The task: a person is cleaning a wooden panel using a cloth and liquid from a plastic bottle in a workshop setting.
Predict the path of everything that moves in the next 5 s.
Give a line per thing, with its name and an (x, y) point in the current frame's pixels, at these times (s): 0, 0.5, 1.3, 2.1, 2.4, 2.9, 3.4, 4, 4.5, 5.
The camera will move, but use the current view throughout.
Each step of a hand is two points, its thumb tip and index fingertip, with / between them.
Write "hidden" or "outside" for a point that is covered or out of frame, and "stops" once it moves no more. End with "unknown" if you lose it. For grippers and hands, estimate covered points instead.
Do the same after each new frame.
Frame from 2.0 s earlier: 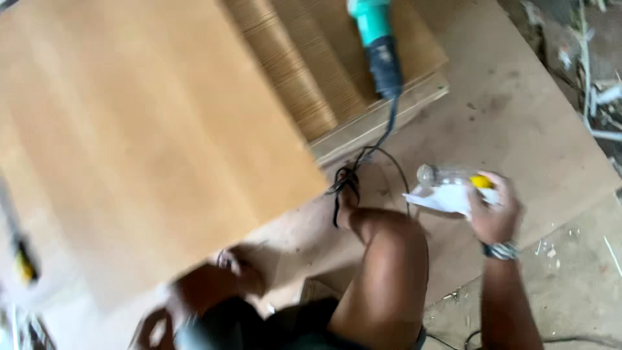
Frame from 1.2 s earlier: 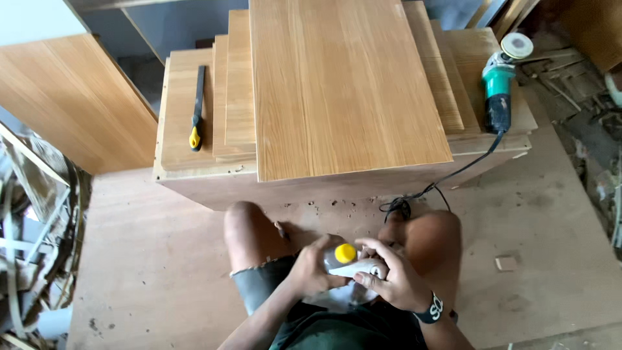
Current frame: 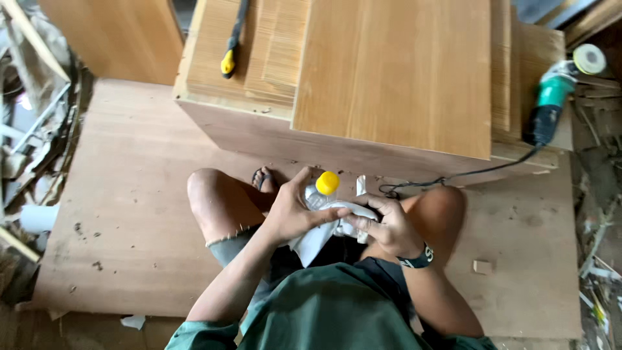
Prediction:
clear plastic bottle with yellow cap: (321, 193) (311, 207) (351, 228) (347, 243) (345, 239) (339, 239) (336, 227) (336, 236) (319, 221) (300, 218)
white cloth rag: (335, 226) (367, 194) (379, 173) (361, 178) (365, 181) (365, 188) (374, 192) (375, 198) (365, 186) (389, 189)
left hand: (345, 213)/(329, 175) (333, 230)/(325, 188) (372, 251)/(370, 204) (354, 245)/(370, 205) (351, 248)/(369, 199) (341, 249)/(369, 208) (356, 236)/(357, 203) (341, 239)/(361, 218) (310, 216)/(333, 179) (314, 211)/(315, 190)
right hand: (346, 215)/(345, 208) (393, 192)/(386, 191) (367, 216)/(370, 201) (362, 202)/(376, 188) (376, 206)/(380, 199) (377, 207)/(371, 197) (384, 197)/(381, 210) (396, 196)/(396, 196) (400, 193)/(399, 190) (402, 187)/(400, 193)

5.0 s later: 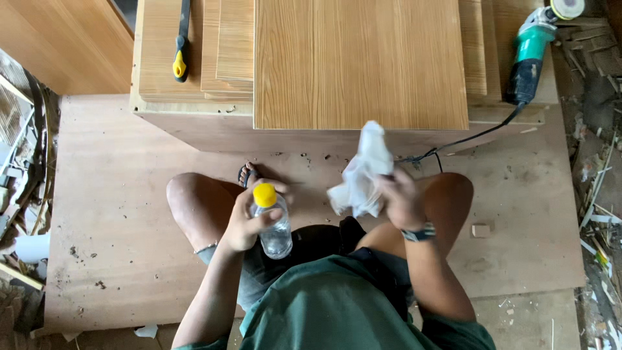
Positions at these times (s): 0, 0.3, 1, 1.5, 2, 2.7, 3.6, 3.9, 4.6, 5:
clear plastic bottle with yellow cap: (272, 222) (301, 230) (305, 229) (312, 234) (301, 232) (327, 224) (281, 220) (278, 205) stops
white cloth rag: (364, 175) (352, 176) (364, 198) (358, 180) (363, 199) (341, 195) (336, 218) stops
left hand: (284, 213)/(285, 189) (323, 235)/(322, 208) (322, 233)/(326, 206) (332, 245)/(329, 184) (322, 234)/(318, 191) (348, 251)/(324, 209) (328, 228)/(314, 196) (321, 218)/(314, 192) stops
right hand: (377, 172)/(377, 177) (376, 187)/(370, 184) (387, 195)/(388, 188) (359, 193)/(355, 198) (381, 182)/(399, 165) (347, 202)/(362, 201) (344, 198)/(342, 200) stops

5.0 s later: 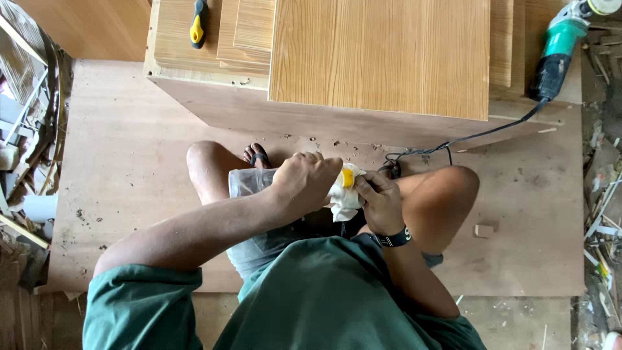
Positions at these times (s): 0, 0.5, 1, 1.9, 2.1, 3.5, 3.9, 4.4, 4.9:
clear plastic bottle with yellow cap: (289, 182) (286, 174) (286, 176) outside outside outside stops
white cloth rag: (345, 197) (341, 196) (340, 196) (361, 183) (360, 190) (355, 131) (287, 113) (352, 137) (308, 118)
left hand: (325, 201)/(325, 175) (319, 179)/(319, 178) (318, 172)/(318, 181) outside outside (297, 42)/(270, 13) (298, 45)/(268, 13) (297, 41)/(269, 10) (297, 39)/(268, 11)
right hand: (356, 178)/(354, 183) (353, 176)/(351, 179) (352, 178)/(350, 180) (378, 177)/(375, 181) (389, 176)/(385, 184) (363, 115)/(359, 103) (286, 107)/(280, 102) (385, 122)/(371, 111) (314, 109)/(311, 99)

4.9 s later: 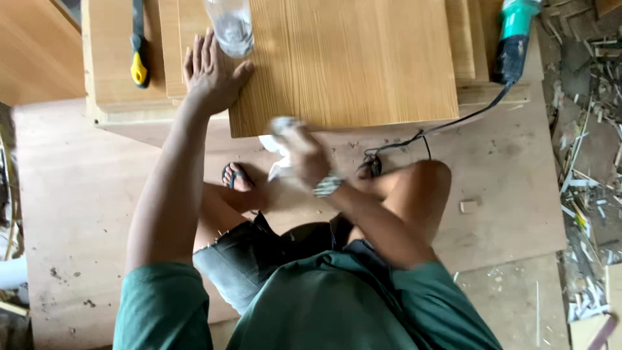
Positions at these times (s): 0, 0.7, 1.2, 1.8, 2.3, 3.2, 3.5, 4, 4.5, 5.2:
white cloth rag: (278, 146) (328, 141) (364, 161) (253, 155) (337, 160) (363, 141) (269, 147) (412, 128) (258, 131) (413, 118)
right hand: (283, 135)/(278, 126) (250, 146)/(253, 123) (415, 128)/(402, 123) (253, 136)/(250, 130) (284, 139)/(270, 129) (297, 133)/(291, 132) (274, 133)/(271, 126) (416, 128)/(401, 121) (247, 141)/(245, 138) (407, 123)/(397, 123)

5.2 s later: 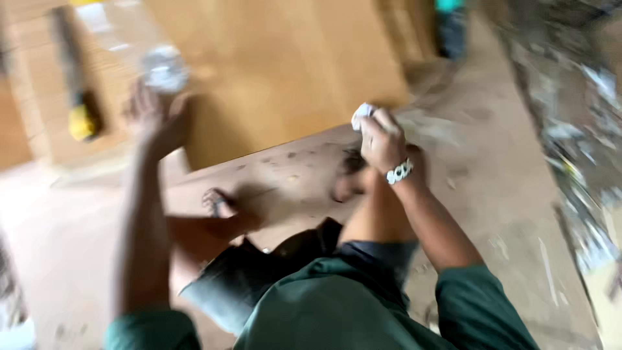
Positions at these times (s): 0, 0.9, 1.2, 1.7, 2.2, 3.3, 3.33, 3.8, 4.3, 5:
white cloth rag: (367, 119) (350, 153) (332, 139) (352, 162) (407, 163) (348, 152) (339, 151) (354, 149) (376, 152) (355, 159)
left hand: (192, 102)/(151, 81) (186, 97)/(147, 76) (181, 99)/(149, 82) (338, 128)/(333, 122) (407, 113)/(404, 104) (257, 149)/(243, 126) (257, 150)/(243, 127) (251, 147)/(242, 128) (250, 143)/(242, 125) (208, 167)/(192, 155)
right hand: (364, 124)/(354, 125) (376, 123)/(362, 122) (282, 154)/(274, 145) (410, 115)/(410, 110) (443, 155)/(446, 151) (333, 127)/(338, 127) (323, 131)/(328, 132) (349, 126)/(352, 121) (397, 111)/(403, 108) (395, 112)/(396, 109)

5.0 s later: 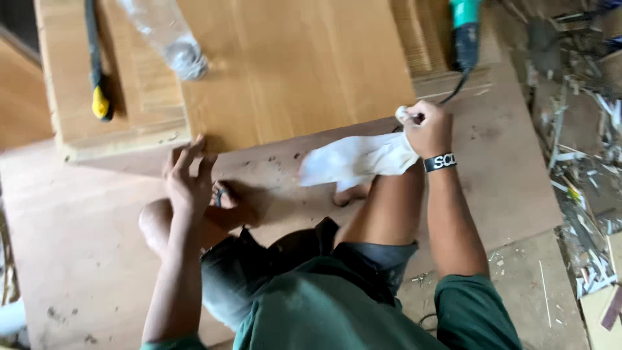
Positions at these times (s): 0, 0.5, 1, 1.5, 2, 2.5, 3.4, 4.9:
white cloth rag: (360, 157) (277, 169) (221, 185) (251, 178) (220, 184) (236, 178) (265, 170) (329, 160)
left hand: (215, 152)/(202, 138) (200, 156)/(199, 137) (196, 161)/(202, 156) (203, 166)/(204, 154) (207, 173)/(208, 160) (203, 176)/(203, 156) (195, 156)/(203, 162) (206, 151)/(193, 141)
right hand: (402, 115)/(403, 111) (260, 144)/(266, 148) (202, 153)/(209, 157) (221, 153)/(221, 155) (203, 159)/(206, 157) (217, 153)/(219, 151) (250, 142)/(249, 138) (316, 135)/(319, 132)

